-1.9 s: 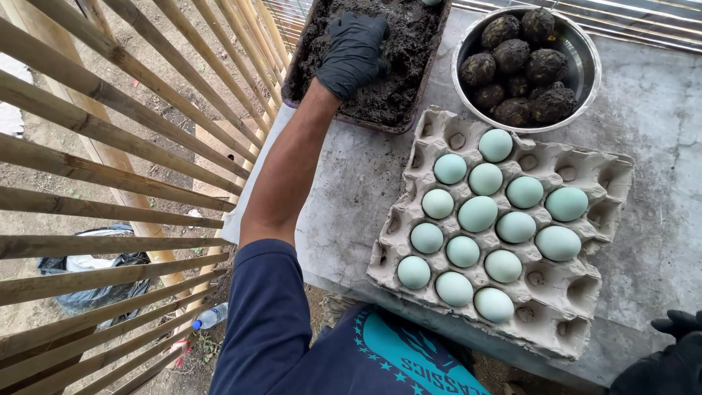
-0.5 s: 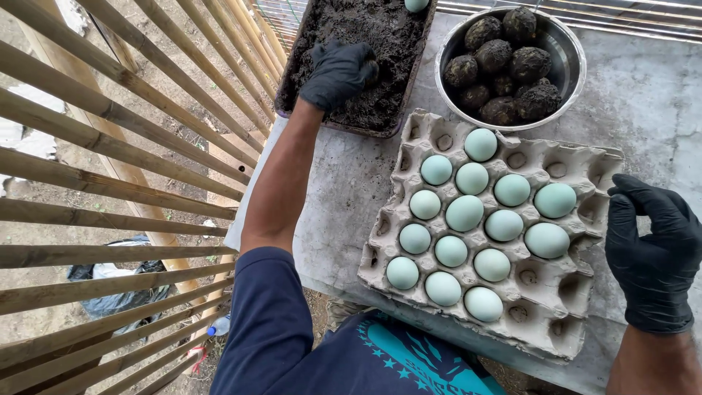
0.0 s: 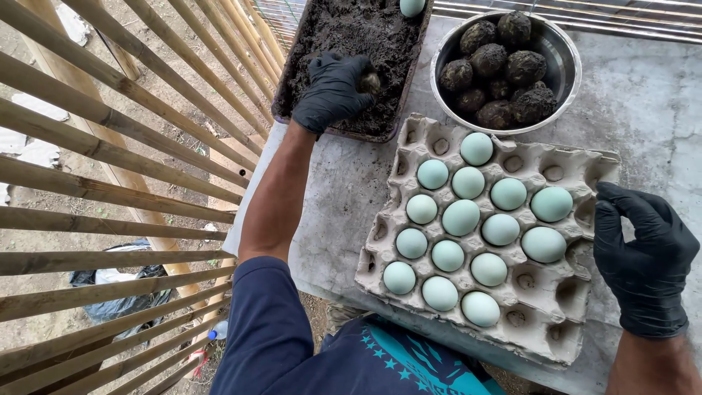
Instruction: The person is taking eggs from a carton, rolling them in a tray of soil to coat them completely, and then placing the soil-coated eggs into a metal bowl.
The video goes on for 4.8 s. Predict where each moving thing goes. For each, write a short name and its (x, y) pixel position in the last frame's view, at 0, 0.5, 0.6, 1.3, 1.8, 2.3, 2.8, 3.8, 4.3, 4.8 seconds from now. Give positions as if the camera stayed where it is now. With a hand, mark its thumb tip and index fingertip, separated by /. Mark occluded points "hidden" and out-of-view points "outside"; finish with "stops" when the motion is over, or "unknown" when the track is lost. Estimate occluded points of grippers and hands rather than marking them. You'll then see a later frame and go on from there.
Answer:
soil-coated egg: (370, 82) (366, 40) (367, 41) (355, 60) (367, 77) (365, 57) (363, 37) (358, 73) (371, 78) (369, 90)
left hand: (373, 93)/(373, 77) (372, 51)/(371, 35) (386, 50)/(372, 45) (362, 50)/(354, 63) (377, 91)/(370, 69) (372, 63)/(363, 61) (374, 30)/(370, 14) (369, 66)/(365, 82) (373, 71)/(371, 84) (367, 96)/(374, 89)
right hand: (609, 196)/(607, 187) (604, 199)/(598, 186) (602, 200)/(596, 186) (603, 200)/(596, 185) (597, 199)/(591, 185) (596, 201)/(591, 187) (592, 202)/(590, 186) (598, 206)/(593, 190) stops

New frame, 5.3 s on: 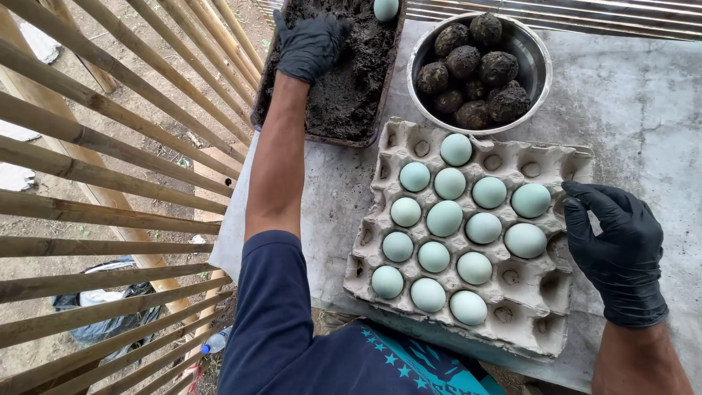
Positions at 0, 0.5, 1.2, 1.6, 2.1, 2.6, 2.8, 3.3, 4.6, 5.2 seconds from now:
soil-coated egg: (338, 33) (345, 60) (345, 80) (326, 45) (336, 38) (341, 53) (344, 62) (331, 81) (340, 62) (338, 87)
left hand: (348, 26)/(340, 39) (357, 62)/(349, 61) (350, 93)/(346, 80) (336, 55)/(336, 47) (357, 38)/(327, 47) (347, 44)/(343, 42) (353, 53)/(339, 69) (337, 95)/(342, 78) (357, 56)/(335, 66) (339, 103)/(346, 72)
right hand: (575, 199)/(570, 184) (572, 200)/(569, 183) (573, 200)/(569, 184) (571, 202)/(567, 187) (568, 202)/(566, 186) (565, 203)/(561, 189) (567, 202)/(565, 187) (564, 204)/(560, 189) (563, 206)/(558, 193) (560, 206)/(555, 192)

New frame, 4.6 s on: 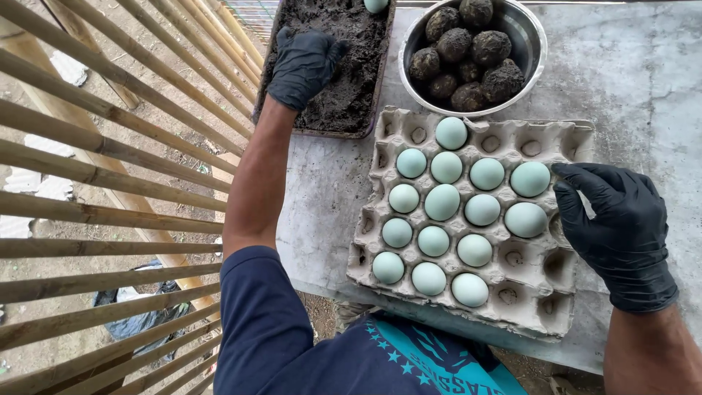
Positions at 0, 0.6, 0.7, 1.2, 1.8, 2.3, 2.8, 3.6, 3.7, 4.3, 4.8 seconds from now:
soil-coated egg: (335, 55) (334, 80) (334, 79) (329, 55) (318, 35) (335, 57) (341, 66) (335, 77) (334, 77) (323, 22) (335, 46)
left hand: (350, 47)/(330, 60) (337, 95)/(342, 64) (334, 95)/(343, 68) (331, 53)/(334, 52) (333, 30)/(328, 18) (347, 48)/(338, 61) (349, 70)/(345, 61) (342, 87)/(336, 80) (343, 90)/(339, 76) (344, 37)/(329, 12) (340, 51)/(340, 51)

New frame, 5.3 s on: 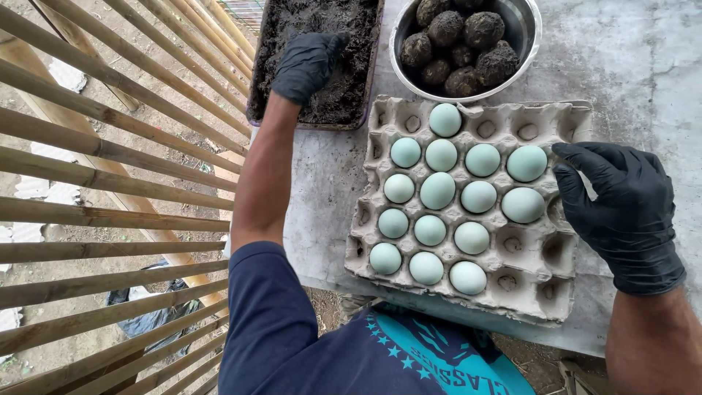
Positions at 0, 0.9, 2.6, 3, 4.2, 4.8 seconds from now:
soil-coated egg: (336, 48) (325, 47) (459, 56) stops
duck egg: outside outside hidden outside (334, 50) (337, 63)
left hand: (336, 58)/(349, 43) (335, 48)/(332, 42) unknown

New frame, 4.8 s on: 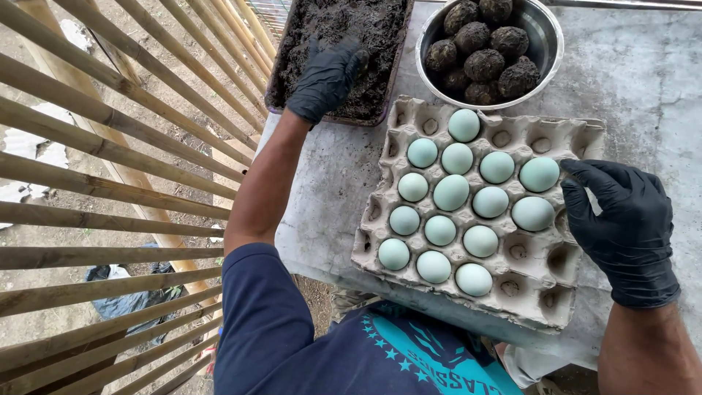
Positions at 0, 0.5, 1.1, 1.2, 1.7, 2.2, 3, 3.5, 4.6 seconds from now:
duck egg: (358, 61) (358, 73) (360, 70) (358, 74) (363, 71) (367, 62) (355, 80) (359, 49) (353, 59)
left hand: (357, 61)/(361, 53) (368, 101)/(357, 65) (364, 63)/(365, 69) (352, 68)/(361, 76) (357, 78)/(360, 74) (366, 64)/(363, 62) (358, 78)/(346, 86) (363, 53)/(362, 57) (358, 55)/(363, 42)

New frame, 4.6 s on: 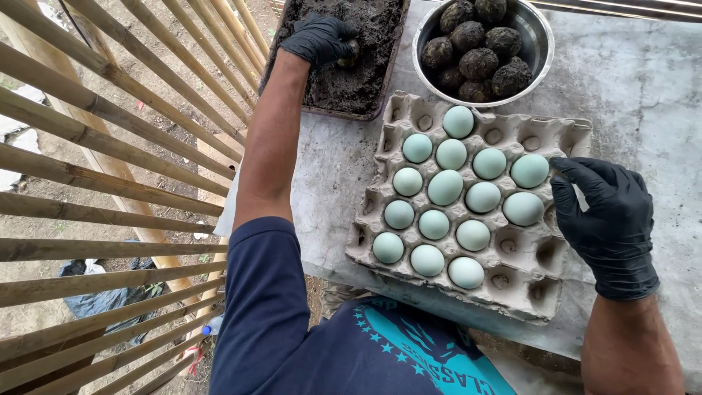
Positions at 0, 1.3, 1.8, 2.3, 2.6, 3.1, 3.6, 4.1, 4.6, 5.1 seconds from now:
duck egg: (348, 52) (358, 72) (351, 51) (348, 30) (347, 37) (353, 51) (355, 34) (367, 33) (359, 56) (356, 67)
left hand: (354, 46)/(359, 34) (361, 87)/(355, 63) (353, 59)/(347, 42) (357, 32)/(349, 5) (355, 31)/(350, 22) (341, 45)/(344, 54) (352, 42)/(347, 38) (370, 29)/(358, 35) (362, 40)/(357, 56) (361, 70)/(371, 56)

